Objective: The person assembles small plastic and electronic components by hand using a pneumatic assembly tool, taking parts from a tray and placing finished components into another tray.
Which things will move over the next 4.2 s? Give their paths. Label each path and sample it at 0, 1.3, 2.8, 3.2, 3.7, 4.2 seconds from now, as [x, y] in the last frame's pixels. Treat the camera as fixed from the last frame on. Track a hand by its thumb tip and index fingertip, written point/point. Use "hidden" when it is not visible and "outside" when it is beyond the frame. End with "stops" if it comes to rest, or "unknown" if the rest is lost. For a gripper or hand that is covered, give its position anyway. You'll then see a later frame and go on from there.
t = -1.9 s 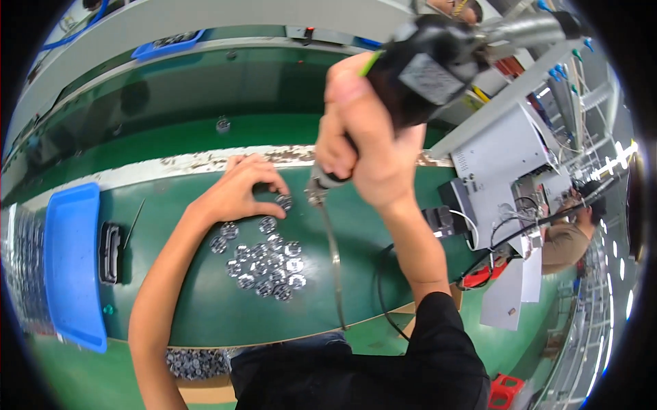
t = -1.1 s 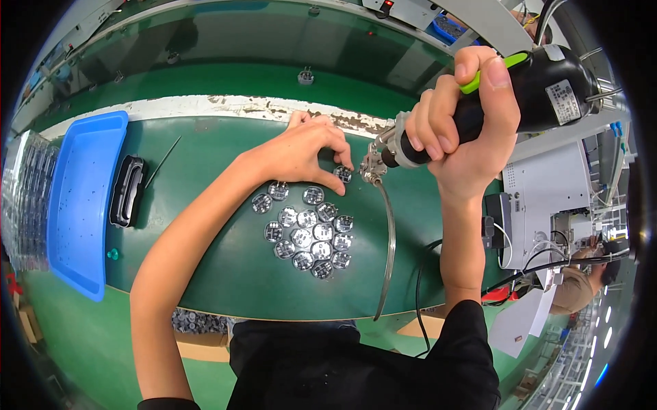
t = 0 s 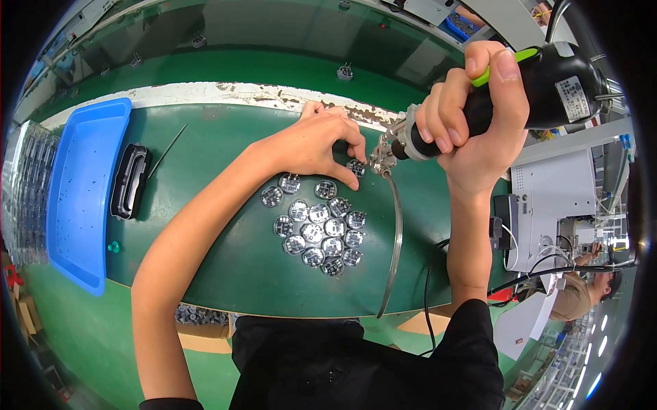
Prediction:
black power screwdriver with green lever: [501, 102] [559, 108] [493, 100] [548, 168] [535, 131] [500, 118]
round grey plug with circuit board: [355, 168] [334, 191] stops
round grey plug with circuit board: [345, 73] [372, 78] [368, 167] [364, 166] stops
left hand: [350, 192]/[350, 161] [370, 88]/[352, 68] [358, 181]/[356, 163] stops
right hand: [514, 59]/[465, 64] [539, 68]/[524, 85] [498, 52]/[460, 68] [591, 128]/[542, 111] [550, 80]/[507, 72] [522, 68]/[484, 72]

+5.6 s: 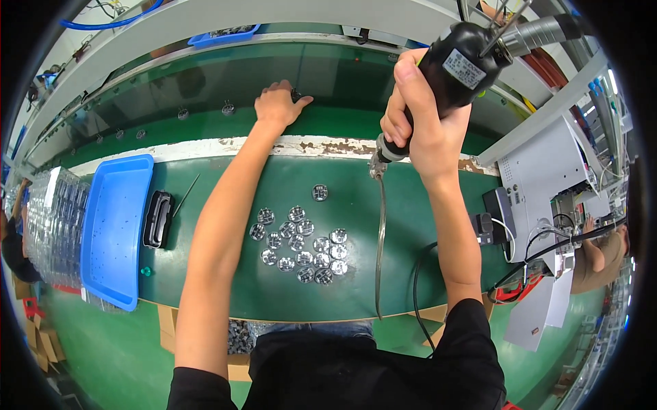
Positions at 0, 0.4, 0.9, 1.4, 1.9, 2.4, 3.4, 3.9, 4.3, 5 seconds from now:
black power screwdriver with green lever: [439, 90] [450, 102] [406, 114] [398, 119] [394, 119] [393, 110] [400, 126] [402, 127] [400, 124] [450, 131]
round grey plug with circuit board: [296, 96] [340, 165] [337, 192] [336, 193] [334, 193] [337, 193] [329, 195] [335, 193] [333, 194] [340, 209]
left hand: [308, 100]/[287, 91] [348, 180]/[351, 163] [352, 207]/[352, 185] [353, 207]/[355, 182] [354, 206]/[352, 181] [353, 207]/[353, 179] [351, 206]/[347, 182] [353, 205]/[349, 181] [352, 205]/[347, 181] [322, 134]/[310, 115]
right hand: [397, 60]/[391, 70] [448, 55]/[424, 67] [416, 67]/[380, 83] [406, 70]/[372, 89] [407, 70]/[373, 89] [386, 36]/[374, 73] [395, 49]/[384, 83] [396, 50]/[384, 82] [390, 51]/[384, 82] [459, 75]/[418, 85]

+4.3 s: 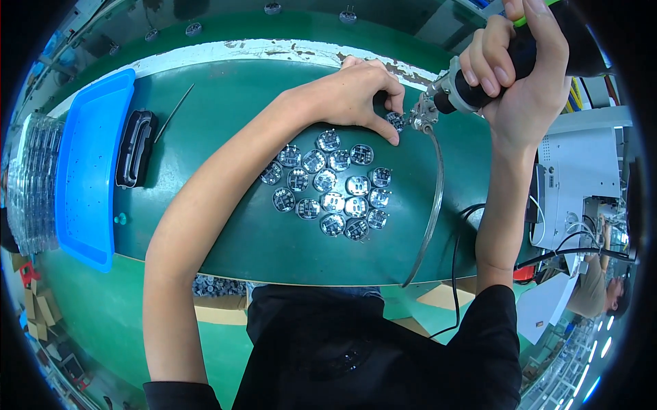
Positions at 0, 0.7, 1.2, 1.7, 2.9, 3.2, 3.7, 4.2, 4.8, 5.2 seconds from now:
black power screwdriver with green lever: [513, 59] [594, 104] [574, 62] [570, 91] [509, 37] [578, 116] [534, 74] [527, 69] [524, 70] [520, 69]
round grey plug with circuit board: [395, 121] [400, 148] stops
round grey plug with circuit board: [348, 16] [348, 16] [366, 25] [387, 120] stops
left hand: [391, 141]/[388, 111] [361, 50]/[346, 28] [376, 39]/[364, 22] [380, 138]/[389, 117] stops

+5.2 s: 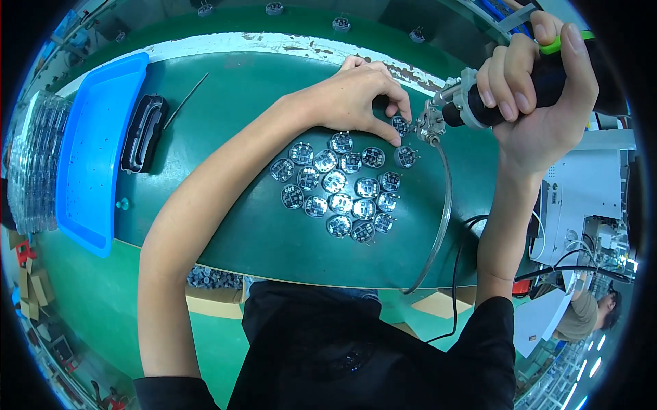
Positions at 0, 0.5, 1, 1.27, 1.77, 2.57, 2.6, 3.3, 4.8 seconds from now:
black power screwdriver with green lever: [536, 86] [543, 88] [590, 107] [595, 117] [554, 83] [571, 106] [584, 124] [543, 93] [592, 119]
round grey plug with circuit board: [400, 124] [404, 125] [398, 162] stops
round grey plug with circuit board: [342, 25] [342, 25] [342, 25] [428, 70] [416, 135] [409, 133] [414, 136] [403, 134] [394, 130]
round grey plug with circuit board: [204, 10] [204, 10] [204, 10] [204, 10] [204, 10] [204, 10] [204, 10] [204, 10] [382, 57]
left hand: [392, 145]/[399, 119] [390, 144]/[398, 118] [373, 40]/[347, 23] [399, 79]/[396, 59] [388, 147]/[395, 123] [389, 146]/[392, 121] [392, 146]/[395, 122] [391, 146]/[394, 123] [382, 67]/[380, 52]

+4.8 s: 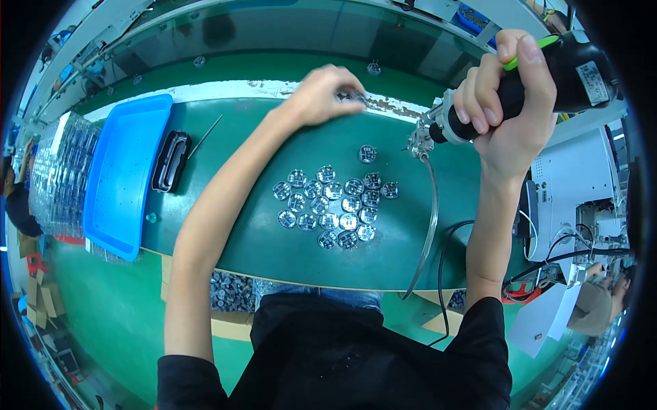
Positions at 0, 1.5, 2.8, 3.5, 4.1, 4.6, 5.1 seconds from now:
black power screwdriver with green lever: [513, 96] [498, 75] [495, 46] [509, 81] [517, 86] [474, 97] [456, 90]
round grey plug with circuit board: [349, 95] [386, 138] [386, 138] [386, 138] [371, 136] [391, 156] [391, 156]
left hand: [360, 101]/[358, 88] [349, 124]/[345, 108] outside [455, 384]/[475, 384] [368, 145]/[379, 128] [381, 163]/[377, 145] [382, 164]/[373, 146]
right hand: [533, 45]/[493, 50] outside/[478, 32] [462, 13]/[467, 43] [493, 8]/[484, 37] [557, 23]/[518, 32] [516, 13]/[471, 35] outside/[441, 30]

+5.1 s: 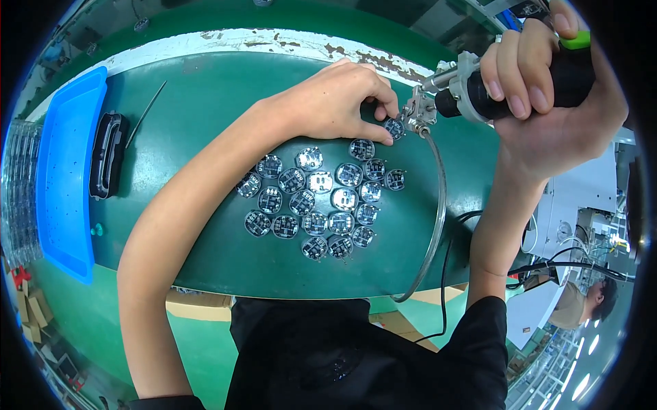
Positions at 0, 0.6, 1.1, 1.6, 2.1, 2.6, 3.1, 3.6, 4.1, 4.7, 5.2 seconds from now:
black power screwdriver with green lever: [539, 84] [567, 122] [543, 106] [563, 113] [533, 99] [517, 81] [614, 155] [604, 132] [597, 129] [540, 98] [525, 89]
round grey plug with circuit board: [393, 128] [389, 124] [387, 122] [386, 121] [386, 120] [387, 119] [374, 134] stops
round grey plug with circuit board: hidden hidden hidden hidden hidden [342, 6] [342, 6] [342, 6] [372, 20] [392, 118] [395, 118]
left hand: [384, 140]/[373, 115] [385, 139]/[376, 111] [382, 137]/[369, 107] [383, 137]/[366, 107] [383, 138]/[367, 107] [385, 137]/[370, 107] outside/[467, 404] outside [385, 34]/[366, 12] [377, 133]/[388, 111] [379, 134]/[388, 110]

